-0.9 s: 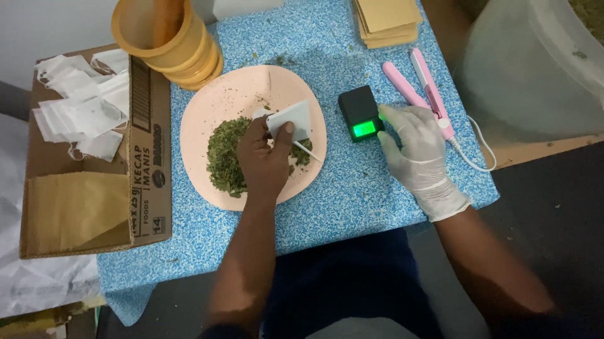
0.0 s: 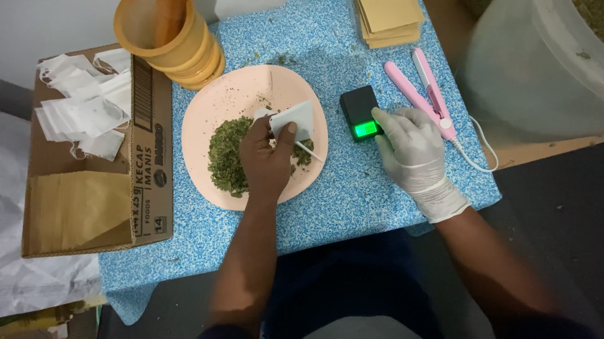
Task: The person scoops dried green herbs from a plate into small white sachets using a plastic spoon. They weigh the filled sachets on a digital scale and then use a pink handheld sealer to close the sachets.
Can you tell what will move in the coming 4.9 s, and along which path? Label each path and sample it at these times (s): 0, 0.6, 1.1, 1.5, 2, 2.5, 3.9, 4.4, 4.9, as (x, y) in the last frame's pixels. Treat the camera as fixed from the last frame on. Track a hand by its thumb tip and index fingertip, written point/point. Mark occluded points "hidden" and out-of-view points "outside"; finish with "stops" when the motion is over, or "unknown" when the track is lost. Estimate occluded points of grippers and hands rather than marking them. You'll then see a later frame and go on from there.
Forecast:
small white sachet: (293, 122) (298, 119) (334, 90) (352, 86) (355, 89) (359, 96) stops
left hand: (292, 124)/(289, 119) (294, 123)/(294, 120) (333, 94)/(330, 88) (351, 94)/(346, 87) (333, 96)/(334, 87) (334, 97)/(339, 95) (261, 146)/(266, 139) stops
right hand: (380, 133)/(376, 115) (399, 115)/(403, 87) (366, 105)/(361, 68) (372, 100)/(367, 60) (375, 98)/(374, 58) (380, 99)/(379, 61) (397, 114)/(395, 100) stops

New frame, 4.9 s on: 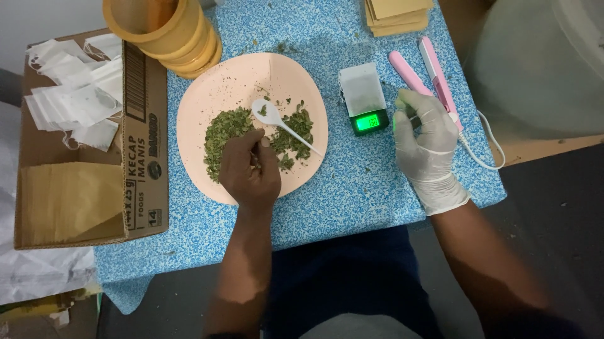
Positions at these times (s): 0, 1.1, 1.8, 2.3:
small white sachet: (362, 89) (362, 89) (362, 92) (323, 92)
right hand: (401, 110)/(399, 94) (385, 69)/(364, 48) (356, 70)/(339, 65) (329, 80)/(310, 79)

